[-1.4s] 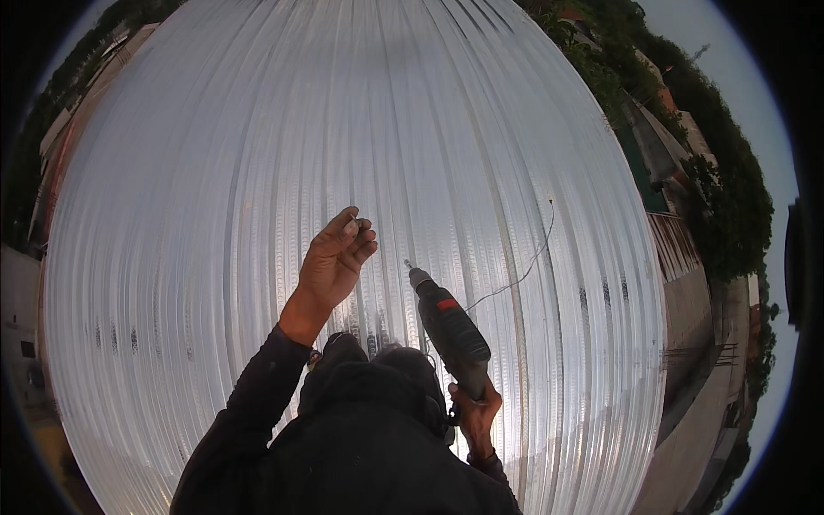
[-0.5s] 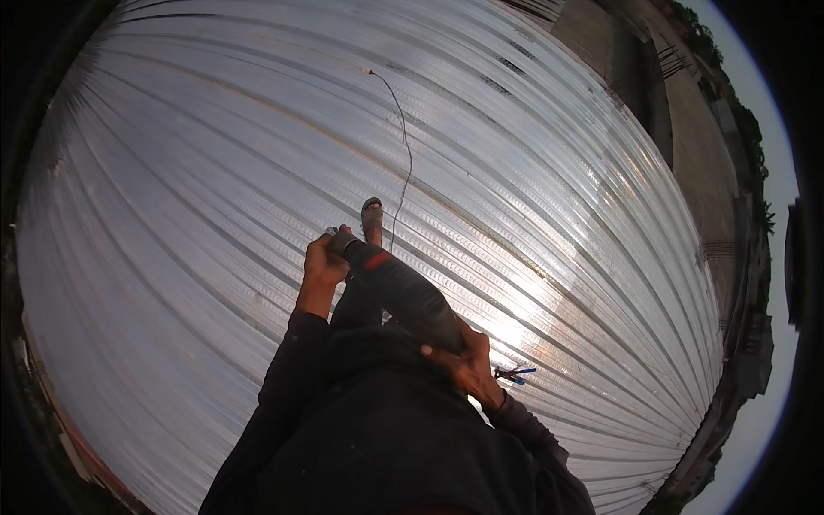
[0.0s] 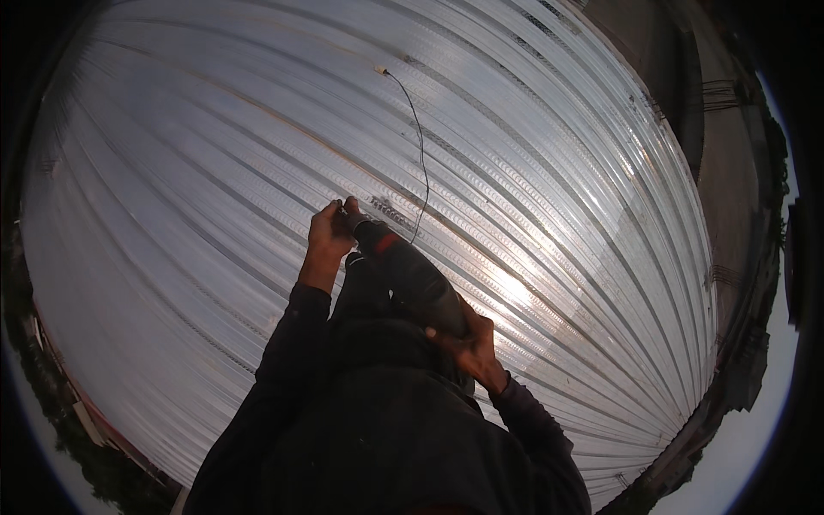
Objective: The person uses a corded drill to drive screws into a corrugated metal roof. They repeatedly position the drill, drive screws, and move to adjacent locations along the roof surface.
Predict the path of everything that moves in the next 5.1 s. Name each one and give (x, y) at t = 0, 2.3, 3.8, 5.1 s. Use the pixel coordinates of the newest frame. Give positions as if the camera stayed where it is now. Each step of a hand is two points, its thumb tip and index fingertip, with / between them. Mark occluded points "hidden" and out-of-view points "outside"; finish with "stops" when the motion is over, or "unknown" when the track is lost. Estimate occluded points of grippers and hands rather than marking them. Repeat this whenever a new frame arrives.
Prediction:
black corded drill: (409, 277) (420, 142) (414, 136) (411, 134)
left hand: (333, 203)/(343, 201) (420, 138)/(409, 144) (417, 125)/(407, 140) (405, 124)/(411, 135)
right hand: (427, 333)/(443, 288) (443, 149)/(436, 139) (436, 142)/(431, 134) (437, 139)/(436, 135)

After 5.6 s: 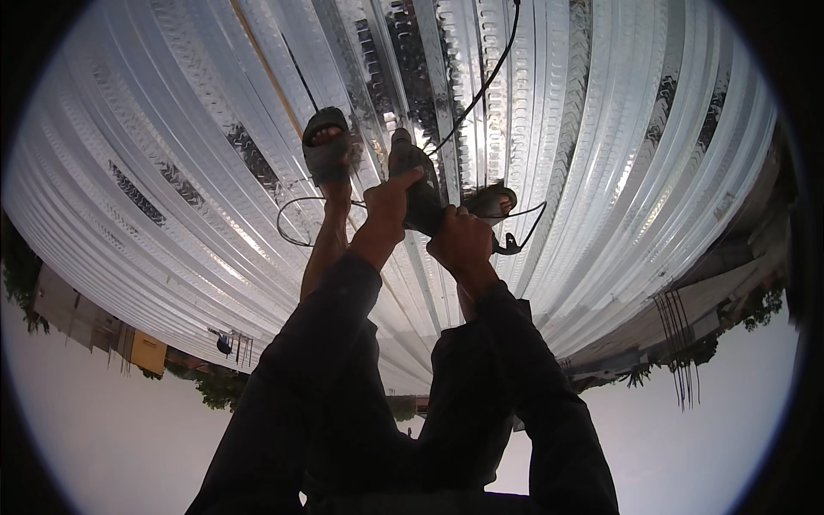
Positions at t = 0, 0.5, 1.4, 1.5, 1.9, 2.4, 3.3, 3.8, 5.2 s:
black corded drill: (415, 183) (415, 180) (420, 179) (410, 174) (406, 182) (408, 186) (430, 211) (418, 271) (347, 384)
left hand: (418, 172)/(411, 183) (430, 190)/(410, 162) (419, 160)/(419, 168) (405, 155)/(412, 162) (418, 200)/(405, 160) (405, 173)/(409, 173) (438, 212)/(435, 215) (423, 272)/(425, 274) (345, 390)/(350, 376)
right hand: (442, 234)/(449, 222) (443, 230)/(450, 217) (450, 222)/(456, 215) (435, 220)/(442, 207) (431, 230)/(438, 220) (435, 231)/(440, 218) (459, 267)/(464, 243) (442, 327)/(451, 305) (363, 422)/(372, 391)

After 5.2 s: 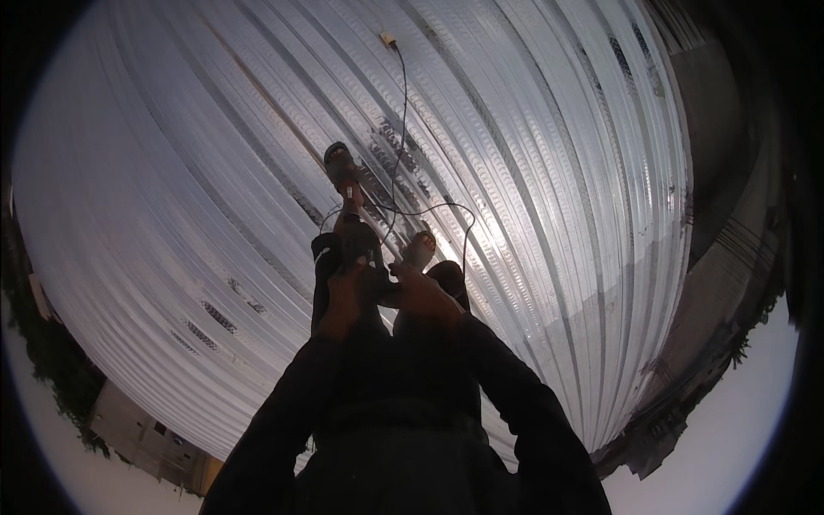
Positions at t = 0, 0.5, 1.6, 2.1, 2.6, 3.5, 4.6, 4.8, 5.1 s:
black corded drill: (363, 257) (388, 307) (380, 338) (428, 306) (393, 281) (404, 270) (422, 273) (441, 265) (451, 267)
left hand: (362, 263)/(368, 262) (397, 329)/(394, 318) (390, 356)/(383, 344) (431, 319)/(423, 307) (387, 290)/(388, 278) (404, 280)/(397, 265) (417, 276)/(424, 267) (435, 271)/(442, 265) (450, 270)/(456, 263)
right hand: (388, 306)/(391, 275) (411, 338)/(405, 335) (396, 358)/(390, 359) (438, 325)/(433, 324) (407, 295)/(399, 294) (417, 293)/(410, 281) (436, 290)/(437, 277) (447, 287)/(450, 274) (461, 288)/(463, 278)

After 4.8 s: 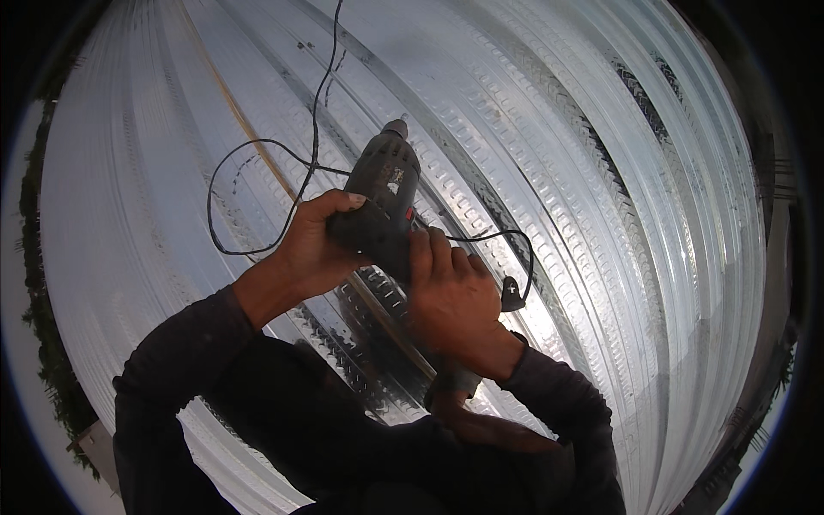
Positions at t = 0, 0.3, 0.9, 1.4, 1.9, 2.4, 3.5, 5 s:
black corded drill: (384, 196) (417, 193) (548, 244) (485, 236) (469, 228) (481, 232) (472, 223) (558, 171)
left hand: (355, 197)/(391, 202) (400, 179)/(432, 186) (403, 225)/(403, 200) (369, 283)/(371, 277) (348, 303)/(352, 299) (335, 317)/(338, 311) (447, 247)/(475, 197) (438, 190)/(435, 198)
right hand: (421, 281)/(423, 233) (465, 285)/(463, 238) (582, 335)/(596, 306) (512, 298)/(528, 292) (498, 285)/(519, 274) (520, 294)/(532, 269) (510, 274)/(523, 268) (602, 242)/(597, 241)

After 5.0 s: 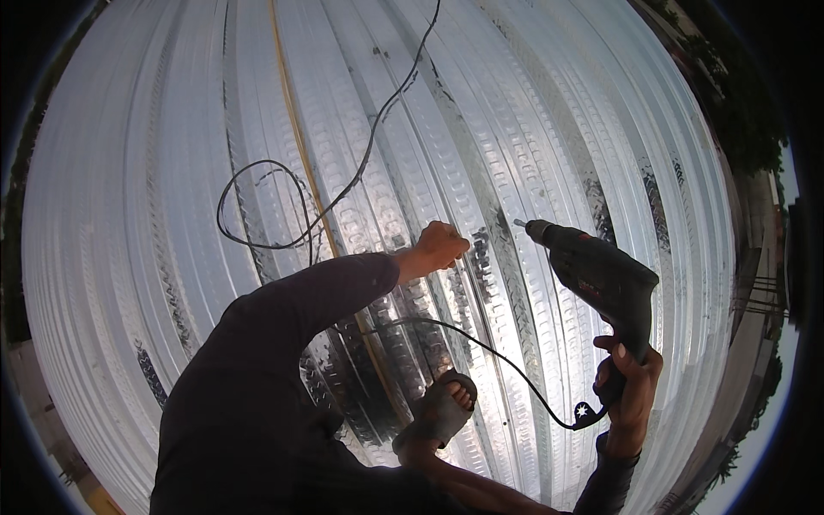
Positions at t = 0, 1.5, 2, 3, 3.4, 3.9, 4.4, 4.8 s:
black corded drill: (599, 273) (429, 227) (421, 236) (415, 224) (352, 243) (389, 271) stops
blue-handled rivet gun: hidden hidden hidden outside outside outside (142, 417) (188, 367)
left hand: (466, 246)/(458, 251) (248, 251)/(253, 250) (259, 358)/(262, 354) outside outside outside (187, 447)/(189, 446) (242, 389)/(237, 380)
right hand: (619, 342)/(608, 337) (466, 271)/(445, 258) (450, 279)/(430, 267) (419, 244)/(416, 231) (349, 299)/(359, 286) (321, 325)/(331, 304) (166, 434)/(150, 381) (194, 303)/(200, 295)

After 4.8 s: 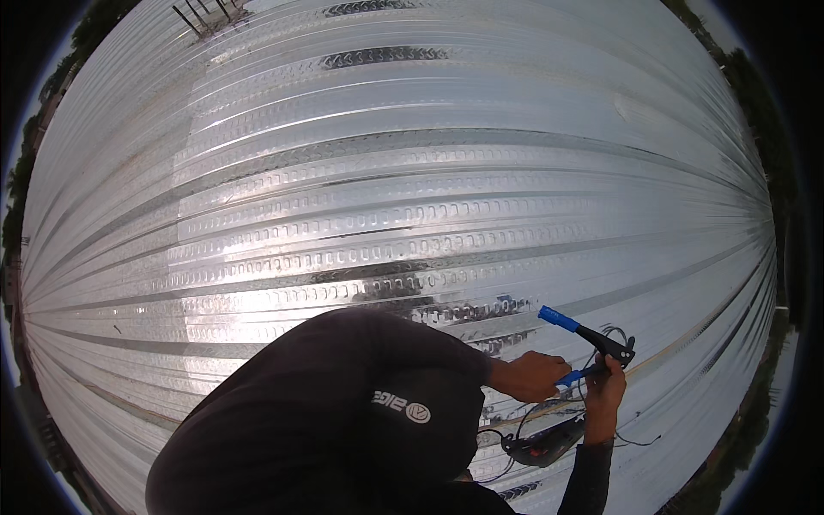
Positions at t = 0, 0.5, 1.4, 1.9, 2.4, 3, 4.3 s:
blue-handled rivet gun: (595, 348) (543, 338) (543, 317) stops
small clear plastic bag: (623, 109) (623, 109) (623, 109) (630, 107) (644, 122) (655, 255) (571, 300)
left hand: (560, 390)/(559, 376) (531, 166)/(524, 154) (541, 115)/(528, 104) (538, 122)/(528, 111) (536, 121)/(527, 109) (545, 110)/(526, 101) (524, 224)/(524, 202)
right hand: (614, 357)/(610, 354) (563, 342)/(555, 342) (627, 160)/(631, 163) (620, 124)/(622, 121) (650, 130)/(649, 132) (653, 272)/(651, 274) (591, 302)/(593, 303)

